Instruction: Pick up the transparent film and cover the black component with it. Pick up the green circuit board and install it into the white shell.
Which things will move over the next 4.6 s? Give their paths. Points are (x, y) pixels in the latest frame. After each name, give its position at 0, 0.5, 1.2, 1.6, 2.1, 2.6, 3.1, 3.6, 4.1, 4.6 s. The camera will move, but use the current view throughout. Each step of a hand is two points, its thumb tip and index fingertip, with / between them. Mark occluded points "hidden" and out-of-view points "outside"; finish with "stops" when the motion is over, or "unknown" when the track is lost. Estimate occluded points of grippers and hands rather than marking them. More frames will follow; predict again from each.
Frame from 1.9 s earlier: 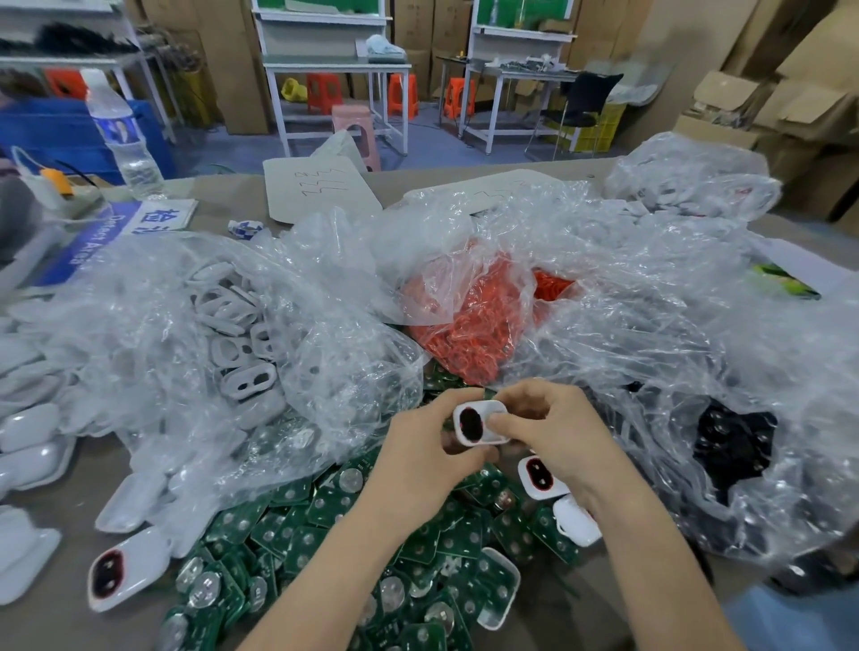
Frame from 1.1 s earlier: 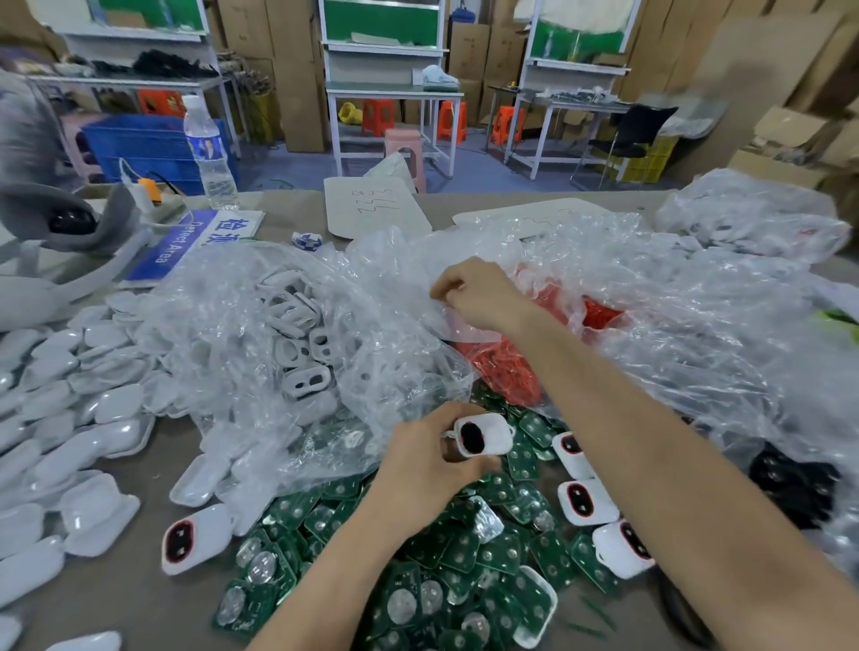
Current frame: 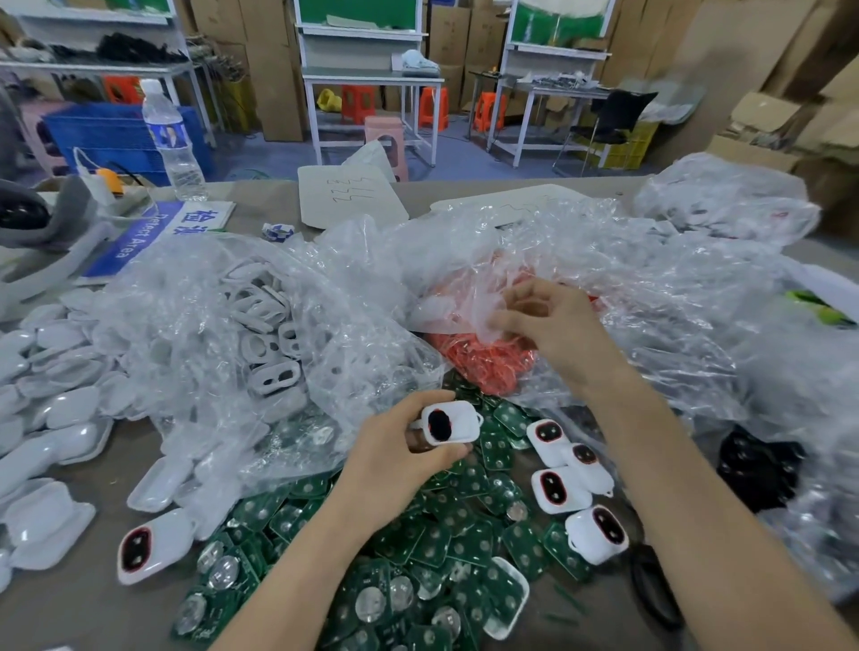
white shell with black oval insert: (451, 423) (453, 424) (446, 421) (447, 420) (445, 421) (448, 418) (444, 423) (439, 420) (426, 411) (430, 417)
transparent film cover: (489, 317) (477, 404) (470, 393) (453, 419) (446, 421) (450, 416) (444, 422) (439, 419) (426, 411) (430, 417)
left hand: (465, 450)/(461, 400) (467, 451)/(465, 406) (466, 445)/(459, 397) (463, 446)/(460, 399) (460, 447)/(461, 402) (467, 442)/(462, 397) (442, 424)/(456, 405) (432, 428)/(451, 403) (422, 418)/(437, 391) (418, 427)/(441, 399)
right hand: (488, 321)/(495, 307) (480, 407)/(478, 396) (480, 397)/(491, 398) (466, 406)/(467, 409) (458, 410)/(460, 418) (455, 412)/(473, 384) (456, 419)/(458, 404) (481, 328)/(474, 323) (510, 431)/(511, 422) (518, 425)/(502, 414)

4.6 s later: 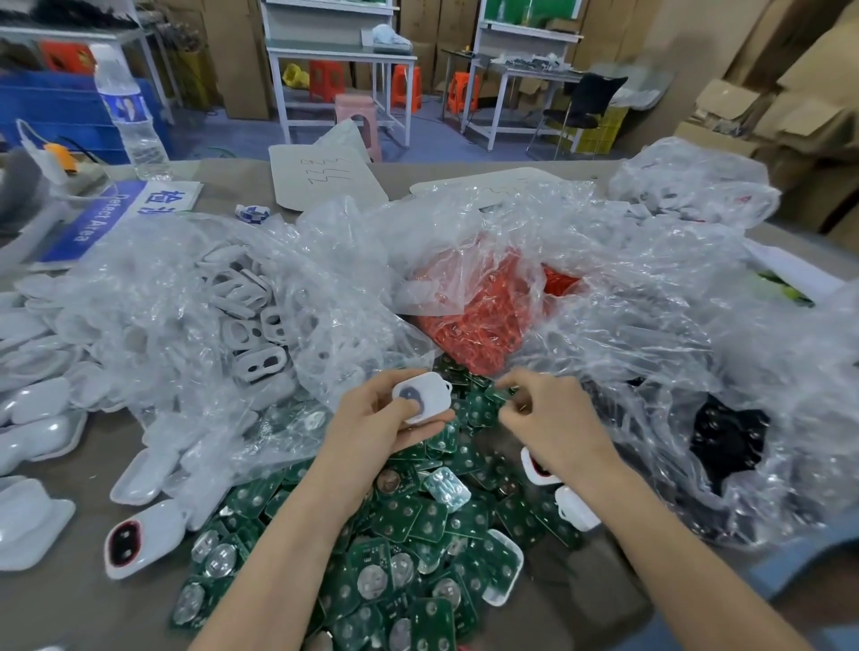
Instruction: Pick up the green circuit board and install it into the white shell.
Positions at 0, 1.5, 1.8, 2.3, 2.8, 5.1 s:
white shell with black oval insert: (423, 397) (437, 392) (437, 403) (438, 408) (436, 405) (415, 387)
green circuit board: hidden (473, 364) (445, 385) (439, 397) (437, 398) hidden
left hand: (411, 408)/(433, 380) (418, 372)/(457, 362) (421, 375)/(461, 388) (423, 374)/(465, 386) (425, 375)/(468, 383) (428, 406)/(438, 373)
right hand: (508, 403)/(492, 393) (485, 356)/(487, 349) (456, 364)/(446, 360) (444, 377)/(437, 371) (439, 381)/(435, 367) (372, 319)/(370, 302)

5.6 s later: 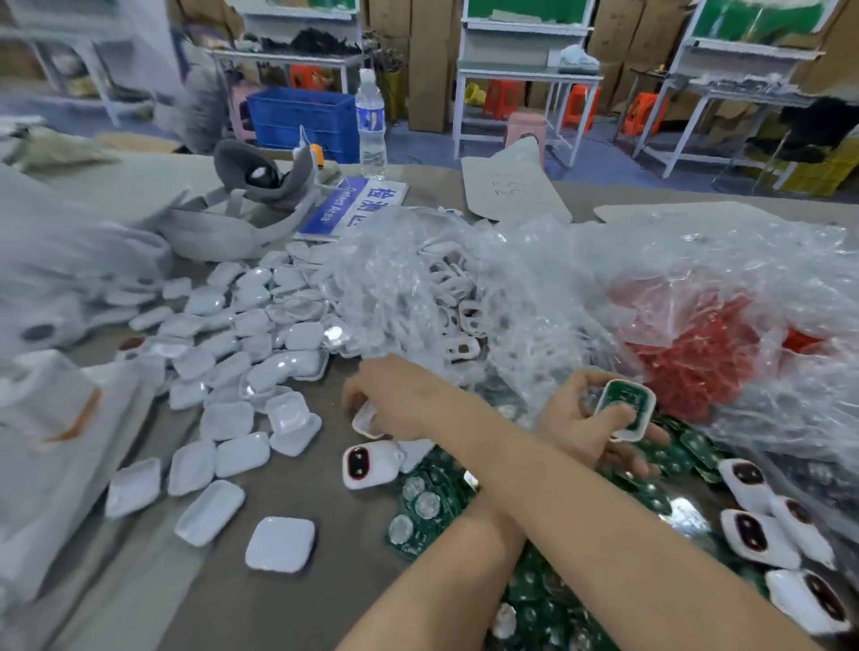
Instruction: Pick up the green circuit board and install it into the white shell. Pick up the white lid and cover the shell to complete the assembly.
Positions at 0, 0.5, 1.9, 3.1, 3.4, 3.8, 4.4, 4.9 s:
white shell with black oval insert: (625, 414) (633, 420) (626, 422) (630, 443) (619, 439) (621, 438) (631, 441) (638, 448)
green circuit board: hidden (628, 415) (622, 415) (616, 433) (610, 431) (618, 434) hidden hidden
white plastic lid: (368, 420) (654, 346) (684, 439) (651, 438) (645, 437) (695, 426) (628, 438) (636, 444)
right hand: (369, 406)/(353, 399) (659, 337)/(668, 318) (664, 468)/(701, 415) (644, 430)/(632, 400) (629, 459)/(628, 388) (676, 451)/(687, 382) (618, 459)/(617, 392) (631, 464)/(623, 406)

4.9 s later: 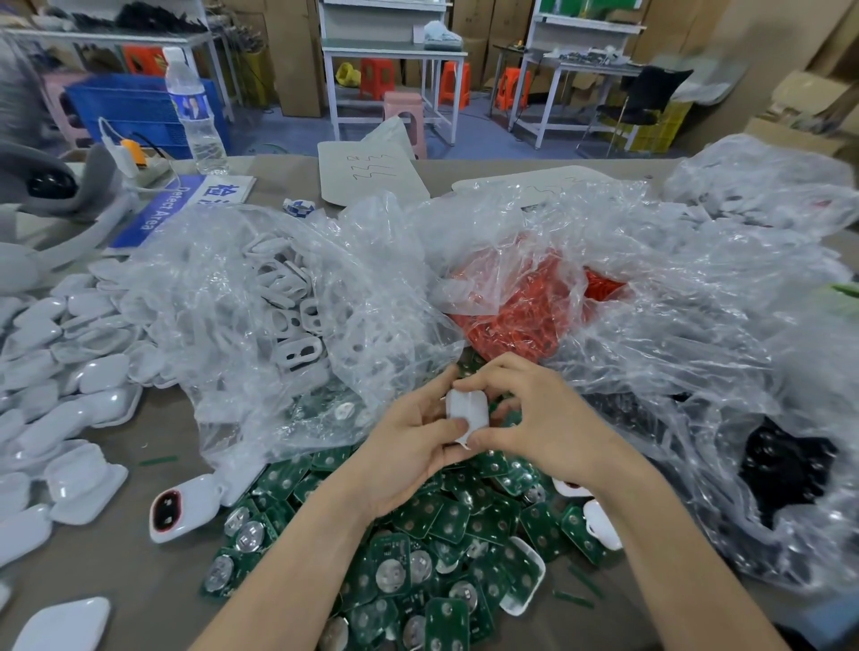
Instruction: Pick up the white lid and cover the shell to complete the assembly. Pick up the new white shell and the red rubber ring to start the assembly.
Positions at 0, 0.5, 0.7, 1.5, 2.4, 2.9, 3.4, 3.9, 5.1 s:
white shell with black oval insert: (466, 419) (480, 400) (472, 395) (522, 403) (553, 441) (639, 421) (527, 445) stops
white plastic lid: (467, 415) (482, 398) (472, 393) (517, 412) hidden hidden hidden hidden hidden
white shell with two holes: hidden hidden hidden hidden hidden hidden hidden (289, 311) (494, 357)
left hand: (467, 424)/(464, 366) (484, 414)/(488, 392) (480, 413)/(478, 396) (496, 417)/(513, 376) (536, 453)/(545, 447) (448, 395)/(465, 385) (322, 360)/(329, 344) (273, 300)/(295, 293) (480, 362)/(491, 359)
right hand: (459, 437)/(449, 381) (490, 392)/(486, 376) (479, 393)/(479, 379) (540, 411)/(526, 394) (544, 445)/(537, 427) (636, 414)/(624, 415) (595, 391)/(602, 391) (508, 437)/(496, 431) (590, 264)/(595, 266)

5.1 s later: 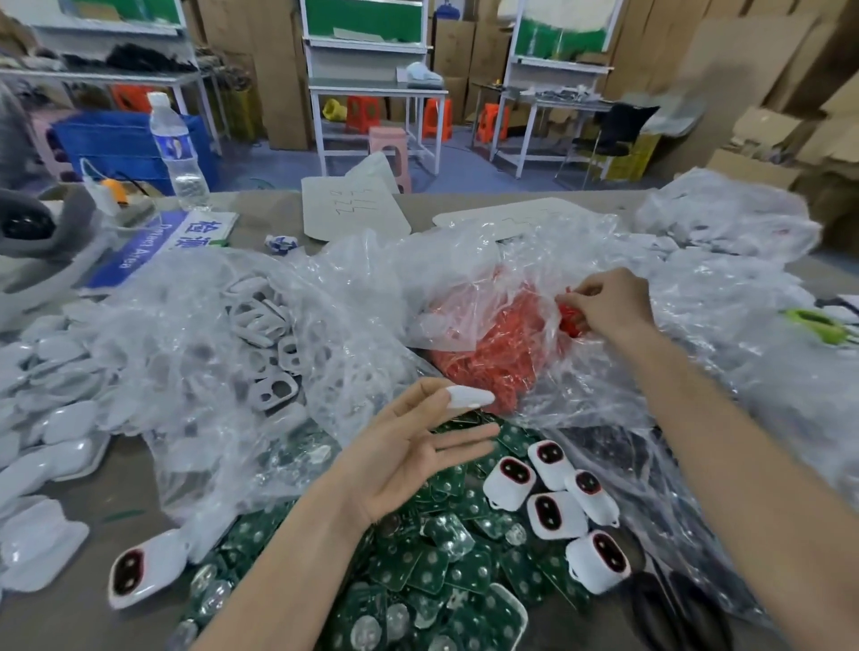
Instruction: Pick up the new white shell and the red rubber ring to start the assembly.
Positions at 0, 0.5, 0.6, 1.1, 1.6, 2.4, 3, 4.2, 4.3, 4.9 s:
white shell with two holes: (468, 397) (467, 424) (463, 422) (468, 423) (470, 439) (477, 410) (482, 409) (478, 420) (480, 421) (479, 431)
red rubber ring: hidden (583, 299) (576, 302) (479, 421) (497, 431) (491, 400) (494, 397) (490, 421) (492, 424) (481, 418)
left hand: (456, 402)/(466, 400) (471, 436)/(469, 390) (468, 433)/(472, 392) (463, 426)/(482, 398) (470, 426)/(448, 426) (475, 420)/(480, 387) (480, 416)/(495, 388) (484, 412)/(493, 417) (484, 415)/(493, 420) (483, 424)/(489, 429)
right hand: (564, 298)/(569, 299) (596, 292)/(585, 285) (587, 297)/(577, 290) (475, 423)/(472, 407) (498, 437)/(507, 428) (487, 403)/(496, 387) (495, 402)/(500, 386) (467, 429)/(486, 406) (465, 431)/(481, 410) (485, 421)/(481, 422)

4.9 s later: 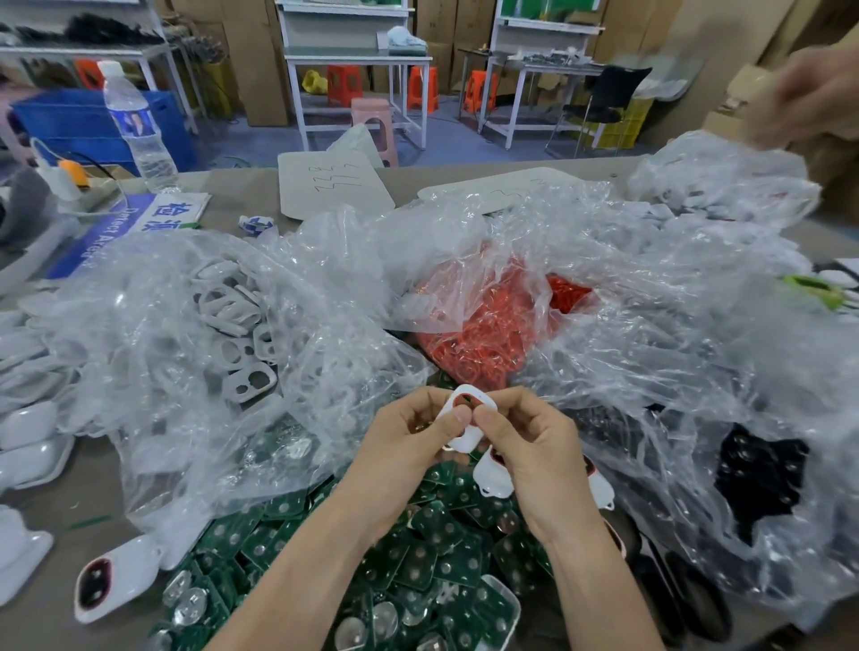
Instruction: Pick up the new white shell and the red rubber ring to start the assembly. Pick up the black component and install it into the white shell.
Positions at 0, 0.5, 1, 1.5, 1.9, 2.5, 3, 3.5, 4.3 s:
white shell with two holes: (466, 417) (464, 424) (469, 437) (460, 423) (459, 424) (449, 424) (477, 438) (483, 421) (473, 412)
red rubber ring: (467, 404) (466, 412) (472, 425) (466, 419) (462, 414) (453, 414) (470, 413) (488, 412) (482, 403)
black oval component: hidden hidden hidden hidden hidden hidden (715, 442) (653, 405) (482, 404)
left hand: (469, 410)/(477, 414) (463, 406)/(471, 419) (454, 404)/(478, 419) (472, 410)/(491, 396) (464, 396)/(501, 405) (448, 391)/(497, 404) (490, 431)/(518, 417) (502, 436)/(507, 382) (493, 425)/(499, 371)
right hand: (471, 408)/(468, 408) (473, 406)/(462, 405) (534, 404)/(528, 413) (717, 476)/(709, 463) (689, 452)/(693, 449) (691, 448)/(698, 442) (682, 440)/(681, 435) (657, 417)/(667, 394) (502, 420)/(488, 399)

